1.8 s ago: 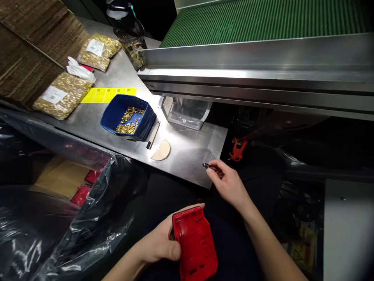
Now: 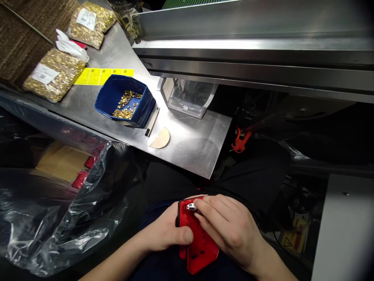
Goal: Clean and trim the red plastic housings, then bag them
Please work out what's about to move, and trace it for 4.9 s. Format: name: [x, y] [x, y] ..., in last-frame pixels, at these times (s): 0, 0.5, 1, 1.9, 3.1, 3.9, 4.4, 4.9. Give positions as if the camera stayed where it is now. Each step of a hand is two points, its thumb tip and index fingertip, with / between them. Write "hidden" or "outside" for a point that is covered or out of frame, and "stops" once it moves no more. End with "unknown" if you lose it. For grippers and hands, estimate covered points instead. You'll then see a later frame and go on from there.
red and black plastic housing: [198, 237] [196, 238] [195, 223] [189, 218] [181, 193] [194, 186] [170, 214] [160, 215]
small metal nail clipper: [193, 208] [188, 206] [207, 200] [189, 219] [197, 145] stops
beige half-round felt pad: [161, 139] [161, 139] [161, 139] [161, 139] [161, 139] [161, 139] [161, 139] [167, 150]
left hand: [195, 238]/[214, 201] [191, 237]/[211, 223] [186, 231]/[206, 193] [193, 251]/[201, 194] [170, 178]/[182, 176] [182, 187]/[183, 174] [163, 199]/[181, 182] [143, 195]/[166, 188]
right hand: [201, 214]/[194, 204] [200, 211]/[192, 201] [212, 214]/[207, 203] [194, 223]/[189, 228] [199, 181]/[194, 173] unknown

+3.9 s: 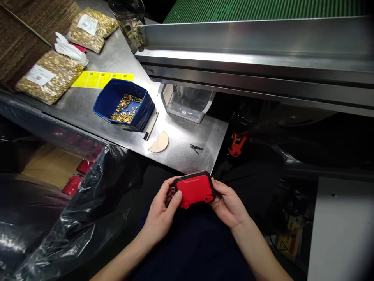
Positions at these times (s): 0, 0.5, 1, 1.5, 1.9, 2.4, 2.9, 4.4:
red and black plastic housing: [194, 190] [170, 218] [159, 221] [164, 213] [162, 206] [171, 217] [173, 215] [169, 202]
beige half-round felt pad: [159, 143] [159, 143] [167, 154] [184, 180] [189, 199] [188, 225] [189, 218] [192, 263]
left hand: [182, 191]/[183, 178] [164, 203]/[181, 186] [143, 200]/[165, 192] [155, 187]/[176, 191] [159, 186]/[175, 193] [169, 193]/[180, 190] [170, 187]/[182, 192] [146, 193]/[162, 175]

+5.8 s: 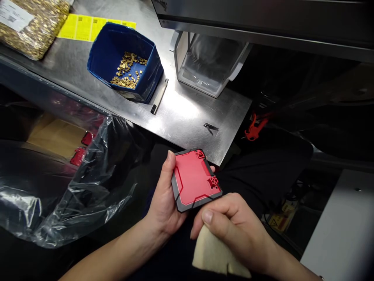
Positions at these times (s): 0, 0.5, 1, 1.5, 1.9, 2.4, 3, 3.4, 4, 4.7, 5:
red and black plastic housing: [195, 179] [189, 178] [187, 180] [188, 178] [188, 176] [186, 171] [185, 203] [188, 215] [186, 210] stops
beige half-round felt pad: [216, 254] [215, 246] [215, 244] [219, 242] [217, 239] [212, 241] [243, 222] [207, 209] [205, 202] [197, 222] [197, 214]
left hand: [173, 150]/[203, 159] [167, 154]/[185, 152] [171, 171]/[176, 149] [197, 186]/[178, 152] [196, 178]/[186, 151] [169, 145]/[192, 151] [174, 163]/[197, 172] [188, 178]/[201, 186] [183, 177]/[198, 184] stops
right hand: [199, 215]/[188, 241] [198, 207]/[190, 231] [199, 207]/[189, 226] [200, 207]/[195, 229] [201, 198]/[201, 227] [201, 230]/[204, 235] [230, 237]/[227, 231] [211, 226]/[210, 228] [206, 214]/[211, 219] [201, 217]/[205, 222] [201, 216]/[206, 220]

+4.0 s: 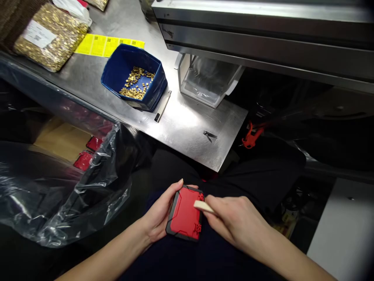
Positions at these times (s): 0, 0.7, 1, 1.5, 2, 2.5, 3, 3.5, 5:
red and black plastic housing: [185, 213] [184, 216] [183, 215] [183, 215] [180, 209] [180, 206] [180, 207] [179, 209] [169, 186]
beige half-round felt pad: [204, 206] [196, 225] [196, 218] [199, 214] [193, 203] [187, 204] [186, 211] [195, 205] [175, 125]
orange air blow gun: [252, 137] [252, 137] [252, 137] [252, 137] [252, 137] [252, 137] [252, 137] [252, 137] [245, 172]
left hand: [184, 181]/[197, 189] [182, 181]/[196, 187] [182, 182]/[196, 189] [183, 181]/[196, 191] [182, 177]/[195, 187] [182, 176]/[194, 184] [180, 175]/[191, 182] [180, 176]/[191, 183] [163, 172]/[170, 164]
right hand: [204, 218]/[209, 223] [200, 221]/[203, 226] [199, 219]/[204, 224] [196, 217]/[202, 222] [196, 214]/[200, 218] [193, 210]/[199, 215] [191, 210]/[197, 213] [193, 210]/[197, 212] [259, 172]/[242, 163]

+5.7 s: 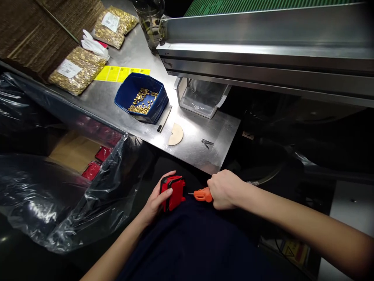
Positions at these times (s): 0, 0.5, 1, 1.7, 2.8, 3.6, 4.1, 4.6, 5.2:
red and black plastic housing: [174, 193] [185, 192] [189, 183] [194, 188] [192, 185] [204, 170] [204, 142] stops
orange air blow gun: [203, 194] [206, 191] [239, 144] [241, 146] [243, 145] [247, 140] stops
small clear plastic bag: hidden hidden hidden hidden hidden hidden hidden [201, 98] [224, 124]
left hand: [172, 187]/[174, 172] [186, 204]/[193, 172] [184, 170]/[189, 168] [192, 172]/[195, 170] [188, 170]/[195, 172] [185, 159]/[183, 149] [202, 99]/[201, 101] [205, 86]/[200, 88] [221, 135]/[219, 134]
right hand: [215, 200]/[217, 196] [222, 195]/[224, 192] [247, 141]/[241, 136] [248, 141]/[241, 135] [252, 143]/[245, 135] [204, 180]/[207, 157] [209, 166]/[210, 152] [227, 181]/[219, 182] [224, 130]/[216, 133]

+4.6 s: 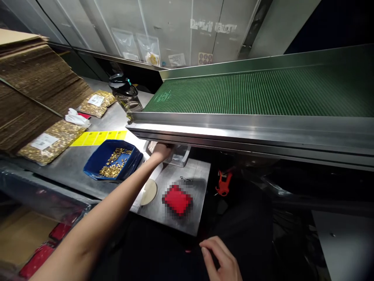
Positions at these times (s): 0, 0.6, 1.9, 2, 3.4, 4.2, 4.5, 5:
red and black plastic housing: [178, 201] [178, 201] [178, 201] [178, 201] [182, 208] [191, 242] [184, 235] [198, 226]
small clear plastic bag: [175, 152] [190, 186] [214, 218] [214, 218] [163, 247] [187, 226] [185, 230] [198, 225]
left hand: [177, 143]/[174, 144] [187, 200]/[187, 197] [208, 234]/[207, 224] [203, 230]/[197, 231] [153, 244]/[148, 263] [181, 246]/[186, 241] [198, 258]/[204, 252] [197, 273]/[206, 274]
right hand: [207, 250]/[200, 253] [189, 194]/[186, 194] [204, 222]/[207, 228] [206, 222]/[213, 235] [187, 212]/[189, 207] [193, 258]/[196, 258] [193, 254]/[193, 247] [203, 240]/[202, 230]

